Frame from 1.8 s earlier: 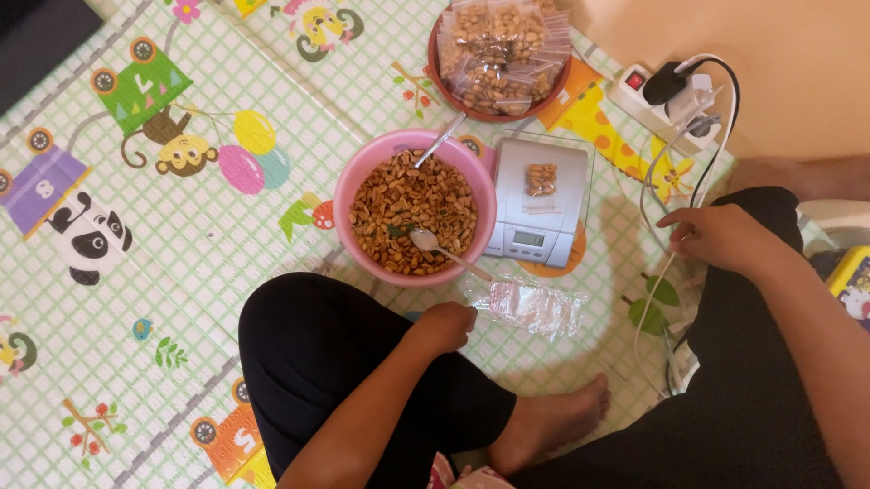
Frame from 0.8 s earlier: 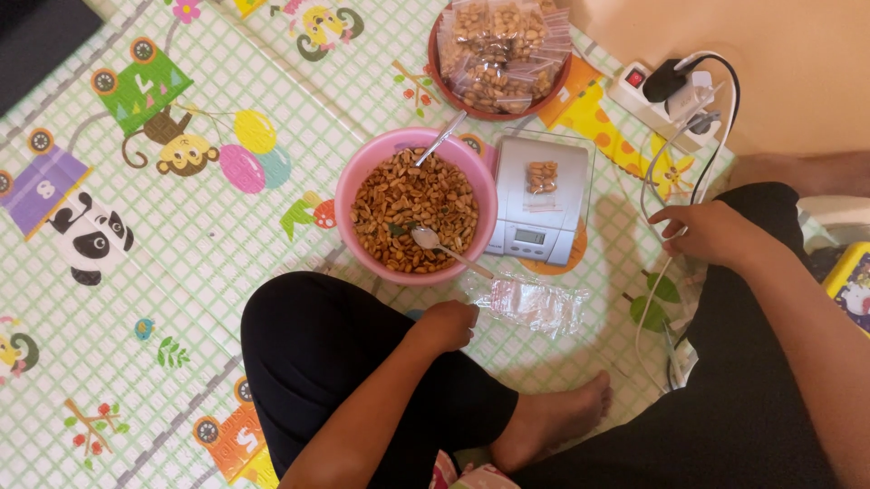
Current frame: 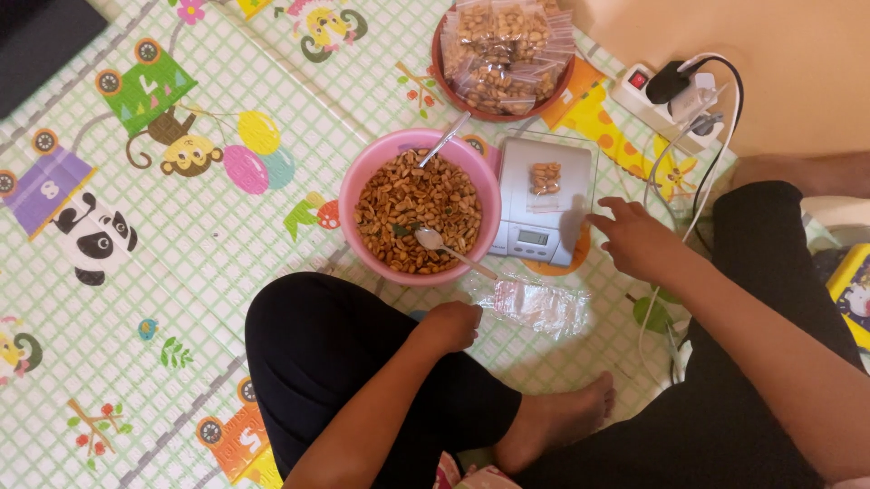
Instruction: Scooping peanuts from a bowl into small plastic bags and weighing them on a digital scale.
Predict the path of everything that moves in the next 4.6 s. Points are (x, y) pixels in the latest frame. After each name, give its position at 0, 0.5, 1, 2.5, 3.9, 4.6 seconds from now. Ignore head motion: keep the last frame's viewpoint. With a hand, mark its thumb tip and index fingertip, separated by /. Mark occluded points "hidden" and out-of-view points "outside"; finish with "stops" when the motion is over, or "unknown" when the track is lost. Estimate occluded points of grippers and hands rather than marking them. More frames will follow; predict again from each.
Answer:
right hand: (608, 247)/(591, 219) (599, 248)/(569, 222) (597, 251)/(567, 223) (594, 247)/(569, 221) stops

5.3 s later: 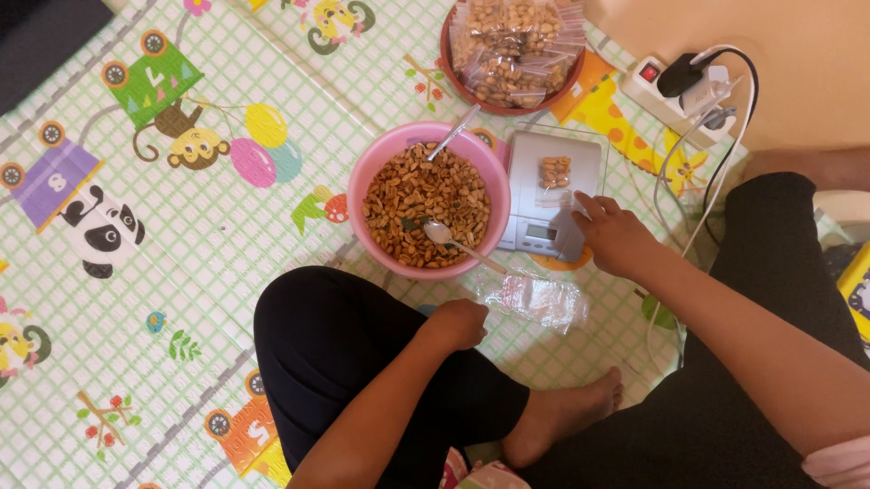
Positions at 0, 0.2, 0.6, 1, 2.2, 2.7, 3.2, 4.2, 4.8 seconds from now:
small clear zip bag of peanuts: (553, 178) (553, 178) (555, 175) (569, 207) (492, 252) (478, 262) stops
left hand: (484, 332)/(479, 316) (484, 331)/(480, 316) (486, 329)/(482, 315) (500, 346)/(502, 339) (503, 283)/(487, 253) (496, 275)/(486, 244) (494, 278)/(485, 250) (487, 272)/(470, 238) (492, 271)/(479, 240)
right hand: (601, 245)/(581, 217) (595, 246)/(574, 215) (588, 230)/(572, 200) (588, 204)/(584, 197) (508, 272)/(508, 237) (504, 287)/(506, 271) (502, 286)/(505, 276) (491, 281)/(496, 272) (502, 271)/(508, 264)

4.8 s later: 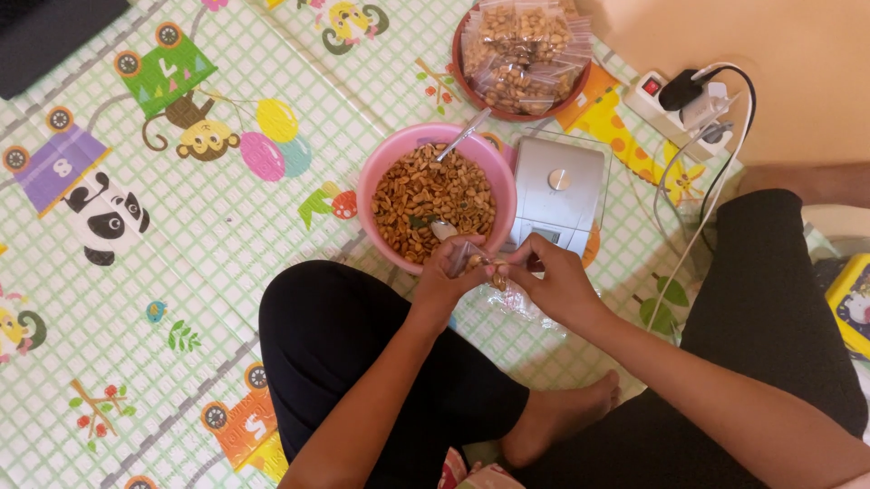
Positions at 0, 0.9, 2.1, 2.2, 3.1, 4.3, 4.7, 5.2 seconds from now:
small clear zip bag of peanuts: (478, 265) (479, 267) (472, 258) (472, 254) (442, 244) (452, 244) stops
left hand: (497, 271)/(484, 241) (497, 276)/(486, 248) (484, 261)/(472, 245) (485, 259)/(472, 244) (446, 237)/(435, 223) (453, 238)/(446, 229) (458, 239)/(457, 232) (448, 233)/(446, 235)
right hand: (506, 272)/(512, 265) (498, 282)/(499, 264) (491, 265)/(488, 256) (492, 257)/(487, 252) (451, 236)/(453, 225) (462, 240)/(461, 230) stops

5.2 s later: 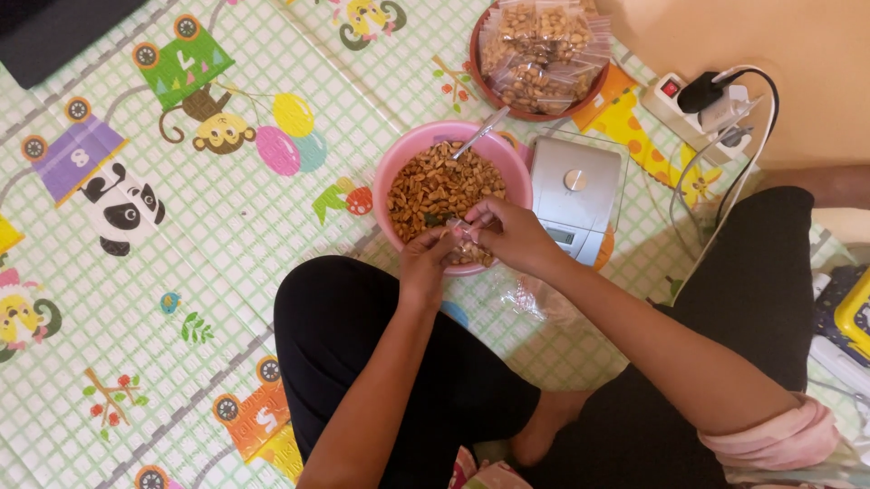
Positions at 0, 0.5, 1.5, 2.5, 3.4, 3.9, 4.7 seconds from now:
small clear zip bag of peanuts: (466, 244) (472, 251) (475, 238) (490, 236) (477, 233) (478, 232) (486, 238)
left hand: (459, 231)/(457, 233) (459, 236)/(457, 227) (473, 239)/(463, 225) (498, 256)/(487, 224) (495, 261)/(483, 237) (489, 253)/(479, 239) (494, 252)/(485, 236)
right hand: (476, 237)/(469, 223) (478, 244)/(473, 228) (476, 238)/(480, 220) (489, 248)/(489, 222) (489, 248)/(487, 206) (486, 257)/(482, 209) (500, 248)/(492, 208)

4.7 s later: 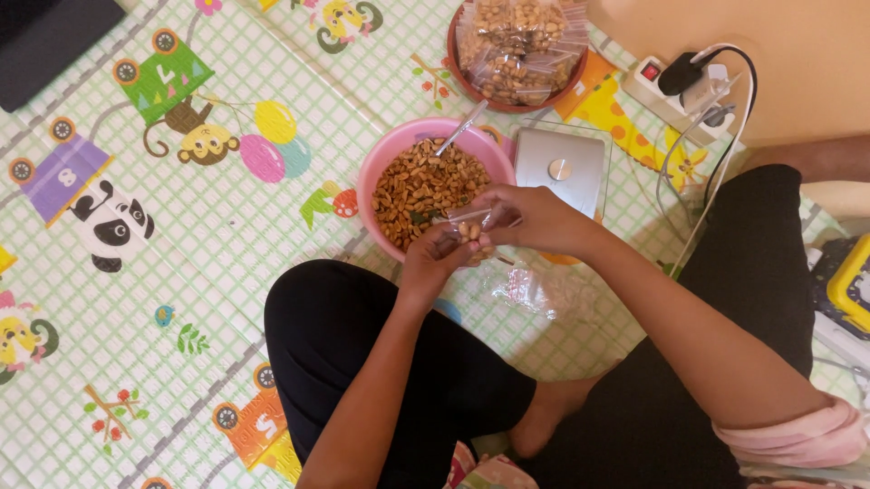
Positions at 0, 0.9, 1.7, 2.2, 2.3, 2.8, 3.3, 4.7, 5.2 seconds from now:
small clear zip bag of peanuts: (474, 232) (476, 244) (482, 248) (476, 244) (476, 244) (476, 246) (470, 242) (500, 255) (510, 265)
left hand: (483, 246)/(474, 231) (470, 235)/(476, 231) (473, 241)/(473, 238) (480, 249)/(471, 231) (481, 249)/(474, 236) (480, 248)/(475, 235) (469, 244)/(467, 234) (509, 281)/(499, 260) (507, 280)/(500, 265)
right hand: (487, 242)/(480, 202) (478, 249)/(469, 208) (490, 253)/(464, 202) (492, 240)/(475, 198) (490, 241)/(475, 201) (483, 247)/(478, 214) (479, 250)/(476, 225) (515, 275)/(513, 262) (521, 265)/(520, 254)

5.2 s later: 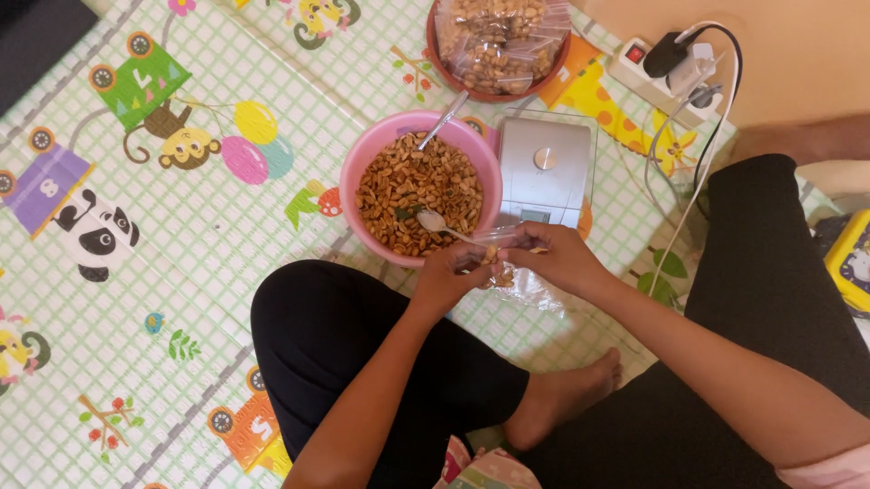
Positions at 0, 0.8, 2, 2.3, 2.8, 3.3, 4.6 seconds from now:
small clear zip bag of peanuts: (498, 258) (498, 264) (500, 261) (503, 269) (506, 272) (506, 275) (500, 269)
left hand: (495, 273)/(489, 258) (499, 280)/(487, 245) (495, 282)/(490, 264) (499, 287)/(495, 273) (502, 290)/(496, 274) (501, 286)/(498, 272) (501, 278)/(498, 264)
right hand: (508, 257)/(508, 247) (507, 267)/(500, 237) (510, 268)/(498, 224) (501, 264)/(493, 225) (501, 271)/(488, 226) (503, 269)/(486, 228) (504, 271)/(494, 222)

